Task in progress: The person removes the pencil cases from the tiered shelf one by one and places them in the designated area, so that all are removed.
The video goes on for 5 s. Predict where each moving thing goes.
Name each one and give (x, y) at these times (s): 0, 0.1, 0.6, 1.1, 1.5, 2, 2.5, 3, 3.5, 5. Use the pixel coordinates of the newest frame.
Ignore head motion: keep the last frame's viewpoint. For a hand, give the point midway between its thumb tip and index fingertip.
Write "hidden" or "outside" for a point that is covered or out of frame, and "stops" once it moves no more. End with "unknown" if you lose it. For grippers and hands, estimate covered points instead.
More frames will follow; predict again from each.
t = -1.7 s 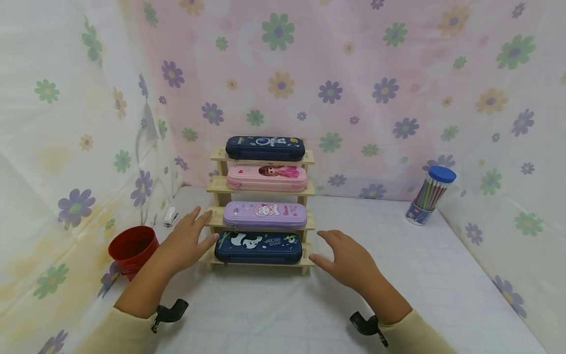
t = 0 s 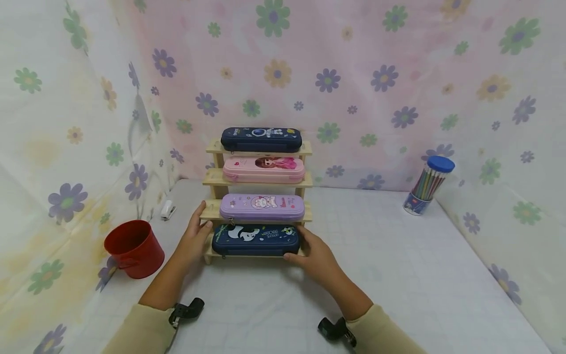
navy panda pencil case: (256, 239) (256, 239) (260, 240) (265, 244) (275, 246) (287, 245) (305, 244) (328, 242) (351, 238) (353, 215)
right hand: (295, 239) (295, 240) (298, 240) (304, 243) (312, 245) (324, 244) (341, 243) (366, 241) (388, 238) (387, 214)

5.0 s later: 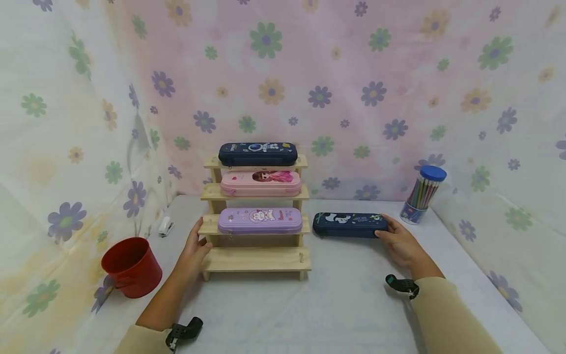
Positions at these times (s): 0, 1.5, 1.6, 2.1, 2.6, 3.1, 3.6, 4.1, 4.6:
right hand: (384, 223) (385, 223) (384, 223) (381, 223) (364, 223) (334, 221) (317, 222) (305, 216) (294, 215)

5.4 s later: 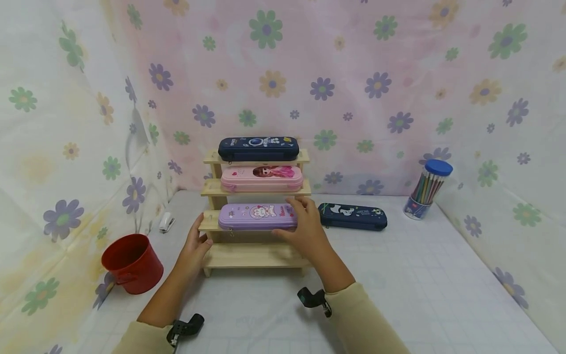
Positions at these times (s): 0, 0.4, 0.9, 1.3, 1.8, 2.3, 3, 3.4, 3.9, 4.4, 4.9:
purple cartoon pencil case: (260, 216) (260, 216) (261, 216) (264, 218) (273, 221) (280, 224) (299, 226) (313, 226) (330, 223) (348, 223) (360, 230)
right hand: (284, 214) (285, 216) (286, 217) (290, 219) (300, 222) (306, 224) (327, 227) (339, 227) (358, 225) (375, 226) (385, 232)

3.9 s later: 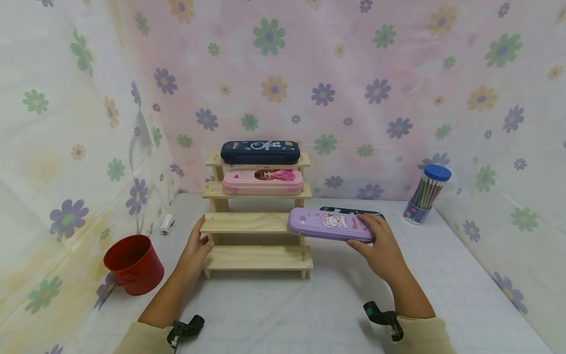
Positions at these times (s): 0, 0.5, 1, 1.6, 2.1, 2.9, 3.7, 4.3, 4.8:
purple cartoon pencil case: (331, 225) (349, 225) (360, 233) (357, 240) stops
right hand: (358, 228) (375, 229) (384, 235) (380, 241) (380, 243) (382, 241) (338, 212) (306, 198) (294, 186)

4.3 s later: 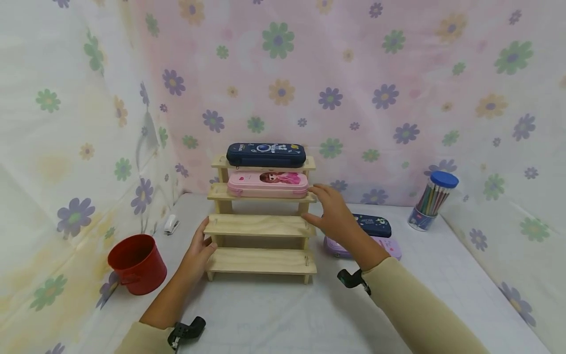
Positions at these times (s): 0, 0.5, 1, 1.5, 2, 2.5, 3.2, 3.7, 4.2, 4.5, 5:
pink princess pencil case: (268, 184) (268, 184) (268, 184) (268, 184) (269, 186) (273, 190) (281, 199) (289, 205) (306, 213) (316, 218) (335, 225)
right hand: (311, 201) (299, 190) (285, 187) (287, 185) (290, 187) (295, 192) (305, 202) (314, 209) (331, 218) (340, 223) (361, 230)

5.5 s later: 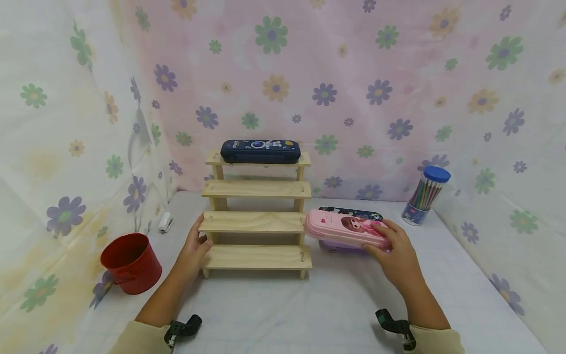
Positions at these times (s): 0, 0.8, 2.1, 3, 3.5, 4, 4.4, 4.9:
pink princess pencil case: (349, 229) (357, 249) (359, 263) stops
right hand: (373, 233) (380, 253) (382, 266) (381, 265) (366, 244) (338, 217) (319, 200) (306, 184)

